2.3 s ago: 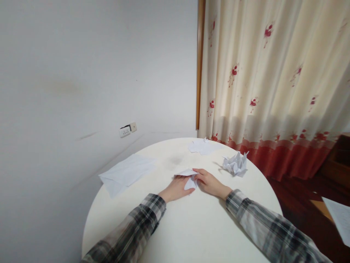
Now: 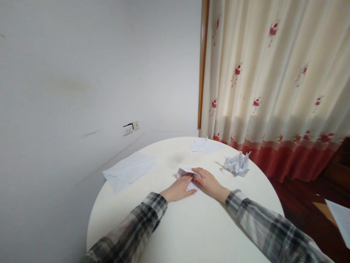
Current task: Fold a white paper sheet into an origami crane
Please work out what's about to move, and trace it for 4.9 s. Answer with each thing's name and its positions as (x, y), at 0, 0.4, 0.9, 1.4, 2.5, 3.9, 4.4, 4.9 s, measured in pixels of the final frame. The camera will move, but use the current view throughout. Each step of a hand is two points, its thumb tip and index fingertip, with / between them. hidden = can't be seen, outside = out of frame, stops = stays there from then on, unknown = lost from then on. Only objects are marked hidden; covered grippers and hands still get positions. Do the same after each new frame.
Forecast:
left hand: (196, 191)/(196, 179) (196, 192)/(197, 179) (196, 192)/(197, 180) (196, 193)/(196, 179) (193, 179)/(195, 177) stops
right hand: (195, 181)/(194, 181) (195, 181)/(195, 179) (195, 181)/(193, 179) (197, 182)/(196, 163) (192, 187)/(193, 169) stops

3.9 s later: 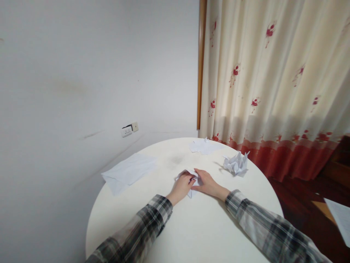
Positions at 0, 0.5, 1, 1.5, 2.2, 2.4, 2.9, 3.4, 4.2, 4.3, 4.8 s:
left hand: (194, 180)/(196, 178) (193, 179)/(196, 179) (193, 180)/(195, 177) (192, 181)/(195, 177) (192, 181)/(196, 178) (192, 181)/(196, 177) (192, 180)/(195, 176) (193, 181)/(196, 178) (194, 174)/(193, 172) stops
right hand: (192, 189)/(194, 170) (193, 190)/(193, 170) (193, 189)/(193, 170) (196, 180)/(195, 171) (198, 179)/(195, 173) (198, 179)/(195, 173) (198, 179)/(191, 172) (198, 180)/(191, 170) (194, 180)/(191, 173) (194, 181)/(191, 173) (193, 186)/(192, 173)

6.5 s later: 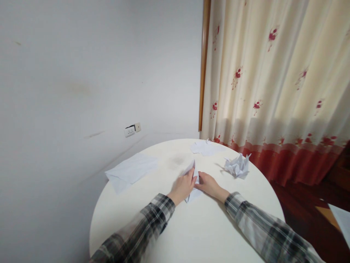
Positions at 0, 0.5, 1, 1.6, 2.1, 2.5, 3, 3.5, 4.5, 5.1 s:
white folded origami paper: (195, 182) (195, 185) (195, 185) (193, 185) (191, 188) stops
left hand: (195, 178)/(194, 170) (198, 199)/(201, 182) (199, 200)/(202, 181) (198, 175)/(197, 170) (198, 170)/(198, 169) (198, 169)/(196, 168) (199, 169)/(198, 166) (197, 166)/(197, 168) (198, 173)/(193, 176) (196, 178)/(194, 177)
right hand: (194, 185)/(195, 178) (198, 189)/(198, 176) (198, 189)/(197, 172) (196, 188)/(196, 177) (195, 193)/(195, 181) (195, 194)/(194, 180) unknown

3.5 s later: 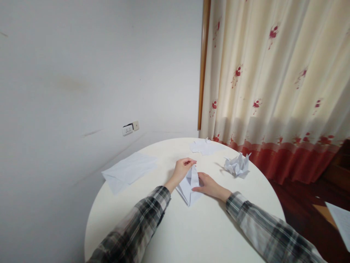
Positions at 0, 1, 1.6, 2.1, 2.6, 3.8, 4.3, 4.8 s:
white folded origami paper: (189, 185) (189, 186) (189, 186) (190, 187) (192, 180) (195, 182) (195, 178) (193, 179)
left hand: (195, 161)/(196, 163) (197, 169)/(191, 172) (195, 174)/(192, 173) (195, 175)/(193, 175) (193, 178)/(197, 182) (192, 185)/(197, 186) (187, 177)/(191, 176) (194, 186)/(185, 165)

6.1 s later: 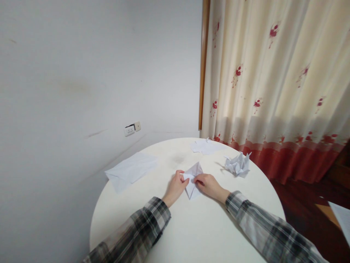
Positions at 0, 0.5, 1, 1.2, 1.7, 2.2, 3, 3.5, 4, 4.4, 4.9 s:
left hand: (187, 179)/(185, 174) (191, 182)/(189, 172) (193, 184)/(191, 171) (190, 181)/(191, 172) (191, 190)/(194, 171) (188, 189)/(192, 171) (189, 192)/(200, 194) stops

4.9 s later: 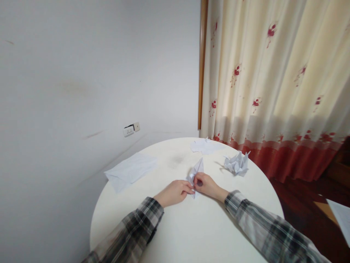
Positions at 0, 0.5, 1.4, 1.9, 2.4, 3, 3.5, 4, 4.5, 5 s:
right hand: (196, 186)/(195, 186) (197, 187)/(197, 187) (192, 183)/(194, 184) (195, 183)/(196, 183) (194, 178)/(196, 182) (197, 181)/(197, 183) stops

